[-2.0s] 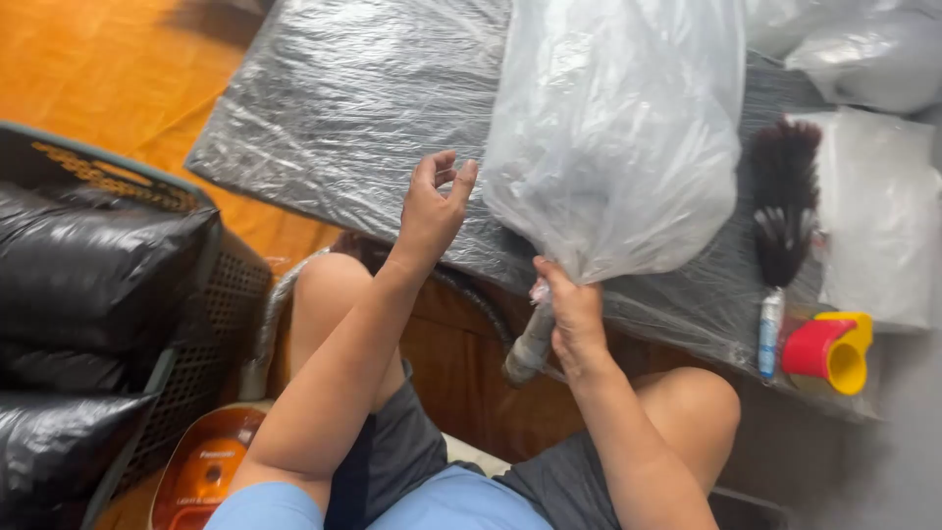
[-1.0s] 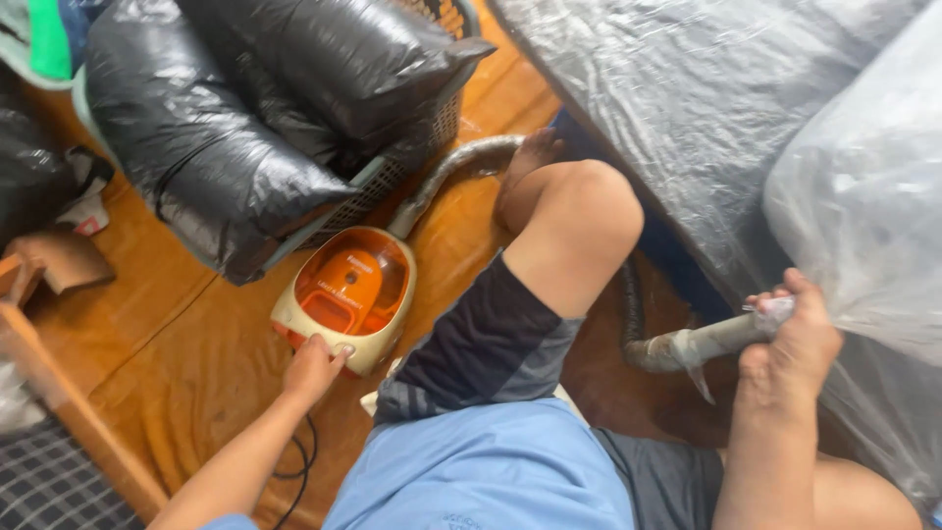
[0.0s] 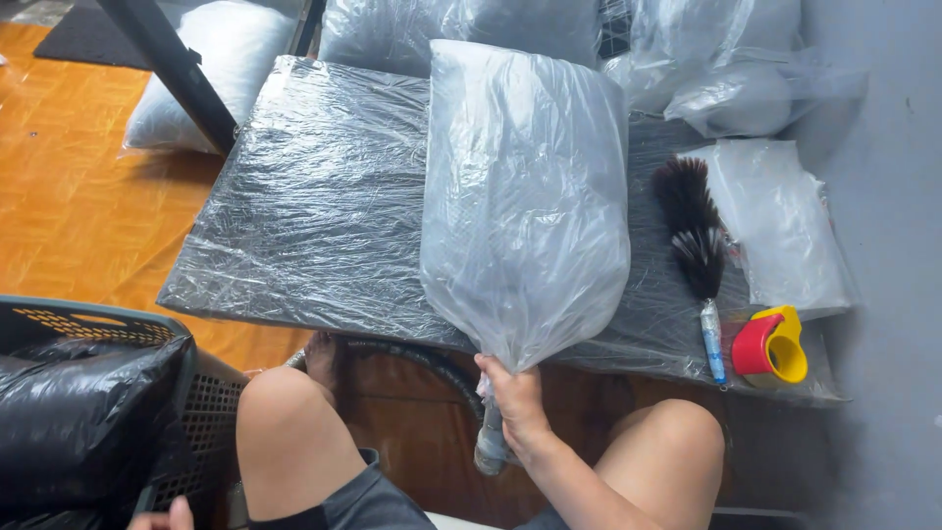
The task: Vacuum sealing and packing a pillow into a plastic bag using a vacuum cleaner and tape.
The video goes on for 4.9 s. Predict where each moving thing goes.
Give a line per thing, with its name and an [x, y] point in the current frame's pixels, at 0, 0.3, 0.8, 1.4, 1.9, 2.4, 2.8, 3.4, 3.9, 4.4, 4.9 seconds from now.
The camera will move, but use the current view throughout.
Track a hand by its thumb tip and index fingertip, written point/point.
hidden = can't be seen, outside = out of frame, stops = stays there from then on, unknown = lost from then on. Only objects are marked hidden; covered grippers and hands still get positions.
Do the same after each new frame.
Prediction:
white pillow in clear plastic bag: [525, 194] [525, 195] [520, 193] [520, 196] [519, 194] [522, 205] [519, 207] [519, 210] stops
gray vacuum hose with nozzle: [492, 439] [490, 437] [487, 427] [489, 420] [485, 423] [480, 454] stops
left hand: [182, 464]/[182, 489] [403, 288]/[394, 279] [494, 240]/[457, 194] [495, 240]/[456, 194] [494, 243]/[457, 197] [532, 236]/[512, 175] [550, 248]/[535, 191] [547, 249]/[532, 196] stops
right hand: [478, 355]/[485, 360] [474, 356]/[480, 349] [469, 357]/[475, 361] [468, 354]/[470, 360] [467, 356]/[471, 348] [459, 390]/[468, 394] [459, 392]/[467, 391] [459, 391]/[469, 390] [460, 392]/[468, 391] [460, 396]/[467, 394] [458, 399]/[468, 412]

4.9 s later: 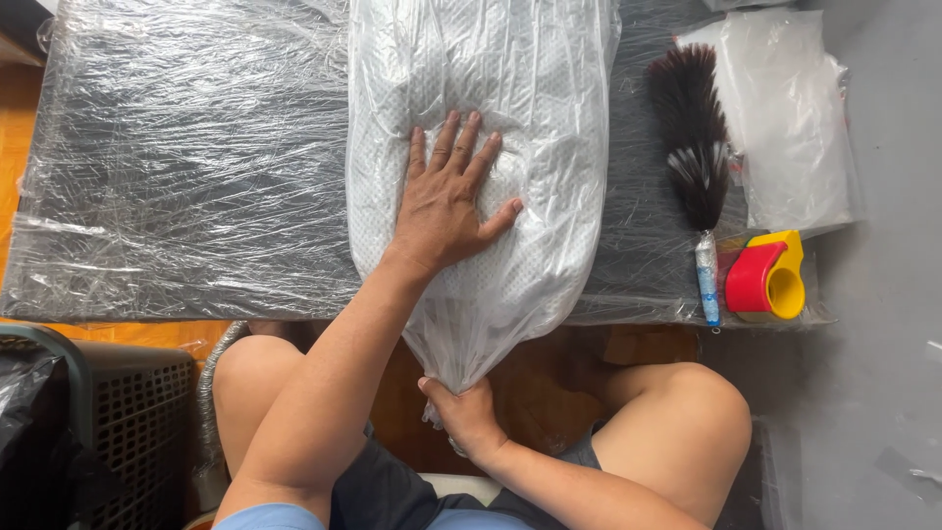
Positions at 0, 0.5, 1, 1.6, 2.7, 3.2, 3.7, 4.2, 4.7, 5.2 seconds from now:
white pillow in clear plastic bag: [478, 155] [481, 154] [477, 151] [480, 149] [485, 152] [466, 140] [444, 128] [465, 138] [459, 142] [463, 149]
gray vacuum hose with nozzle: [456, 443] [443, 426] [461, 444] [457, 445] hidden hidden [495, 411] [505, 422] [506, 420] [485, 403]
left hand: [519, 203]/[498, 133] [596, 259]/[589, 198] [573, 220]/[563, 182] [345, 100]/[351, 123] outside/[341, 5] [584, 16]/[588, 8] [576, 68]/[578, 70] [579, 144]/[569, 146] [591, 223]/[572, 194] [659, 92]/[621, 100]

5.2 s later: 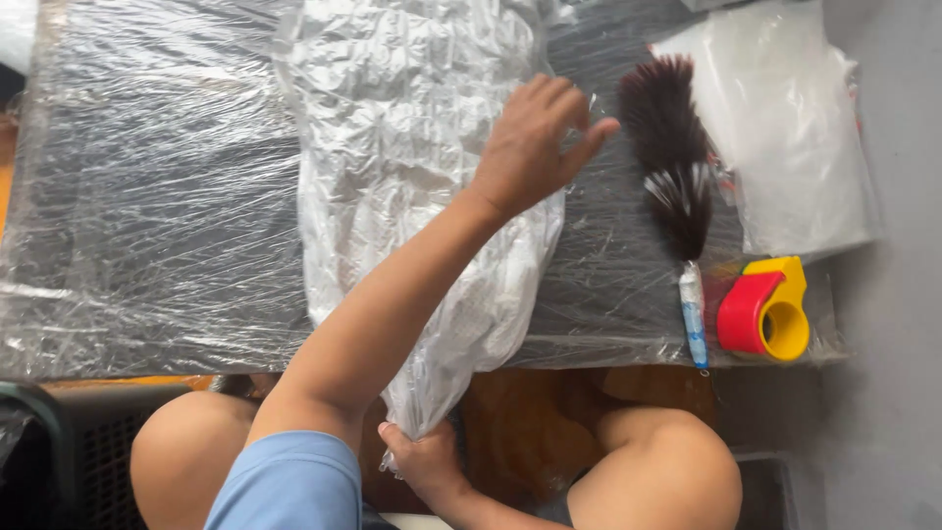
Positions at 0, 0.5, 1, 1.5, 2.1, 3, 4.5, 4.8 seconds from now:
white pillow in clear plastic bag: [424, 184] [433, 183] [427, 187] [419, 191] [424, 195] [407, 208] [403, 194] [403, 194]
gray vacuum hose with nozzle: [453, 449] [428, 483] [423, 486] [420, 492] [418, 494] [419, 509] [405, 491] [405, 492]
left hand: [600, 127]/[562, 136] [304, 116]/[304, 142] [302, 148]/[304, 174] [300, 182]/[299, 214] [369, 211]/[329, 185] [505, 280]/[455, 198] [431, 275]/[392, 201] [432, 274]/[392, 201]

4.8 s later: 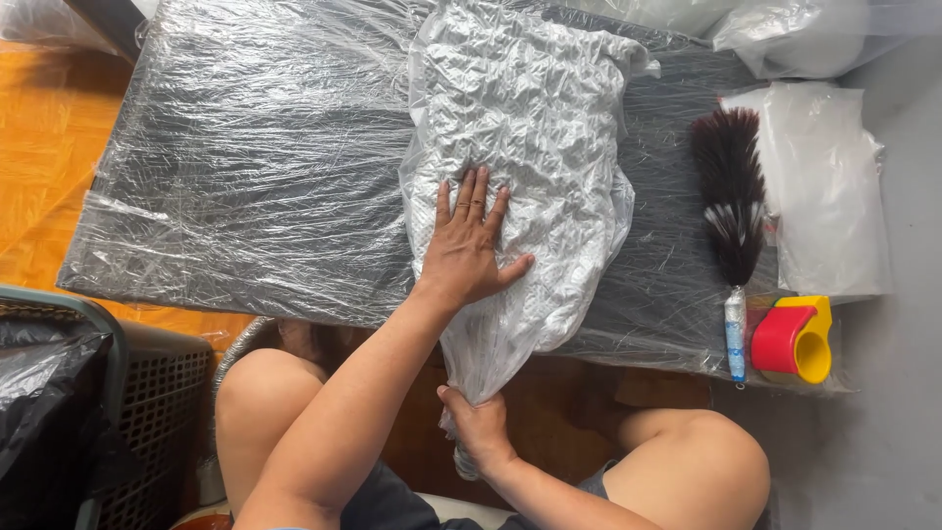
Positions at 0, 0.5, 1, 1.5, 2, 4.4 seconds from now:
gray vacuum hose with nozzle: [465, 461] [465, 462] [465, 463] [465, 461] [467, 465] [455, 435]
left hand: [535, 256]/[508, 185] [534, 256]/[507, 185] [534, 256]/[507, 184] [533, 255]/[507, 184] [536, 232]/[503, 185] unknown

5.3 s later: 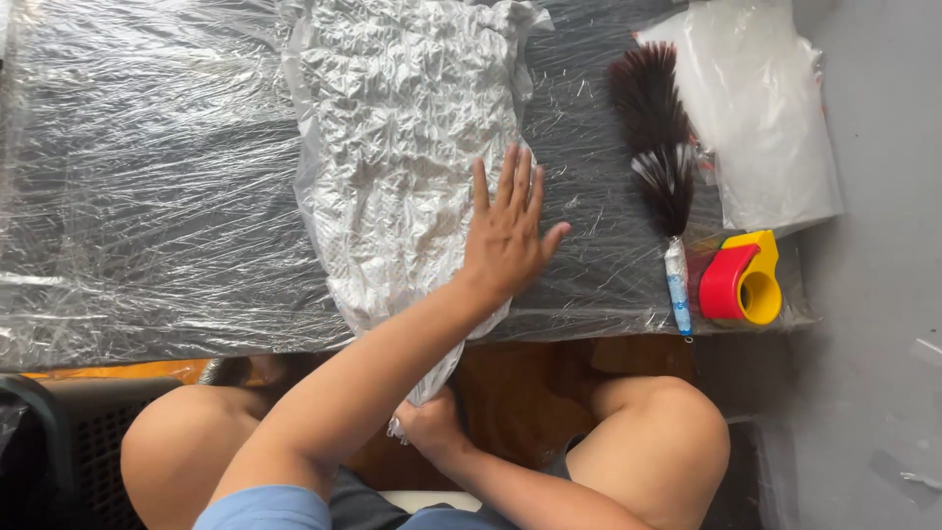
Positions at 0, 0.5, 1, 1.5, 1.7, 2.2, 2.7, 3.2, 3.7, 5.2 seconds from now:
gray vacuum hose with nozzle: [427, 442] [438, 473] [430, 461] [423, 465] [423, 464] [425, 460] [423, 460] [423, 461] [428, 460] [435, 468]
left hand: [567, 237]/[542, 171] [551, 290]/[535, 236] [445, 285]/[404, 223] [442, 284]/[405, 219] [443, 284]/[404, 218] [441, 281]/[402, 214] [441, 281]/[401, 214] [439, 280]/[400, 214] [411, 87]/[361, 42] [493, 170]/[443, 108]
right hand: [389, 395]/[392, 387] [393, 401]/[394, 385] [384, 393]/[399, 400] [389, 397]/[399, 410] [388, 398]/[397, 410] [390, 394]/[399, 404] stops

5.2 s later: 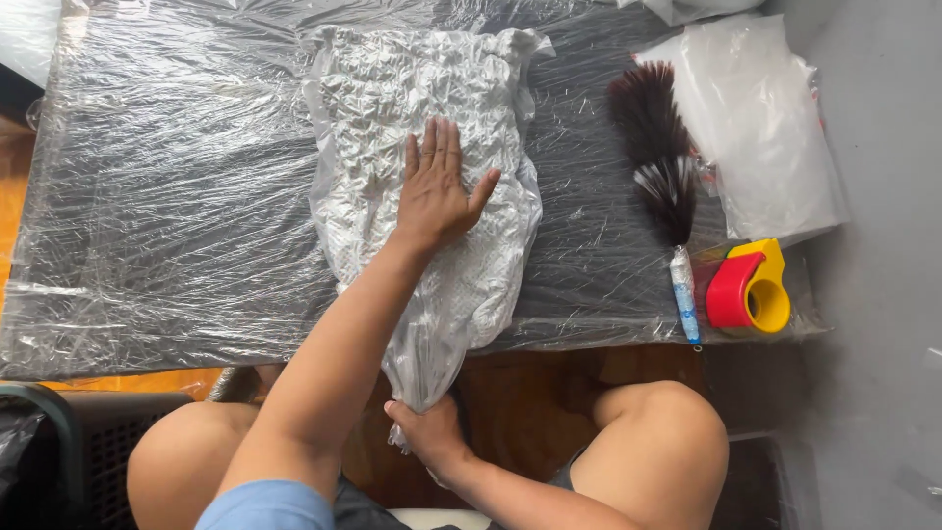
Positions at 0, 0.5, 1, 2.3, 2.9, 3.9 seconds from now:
right hand: [391, 404]/[399, 407] [400, 400]/[411, 412] [403, 408]/[397, 406] [402, 409]/[404, 415] [402, 412]/[404, 416] [411, 408]/[409, 418]

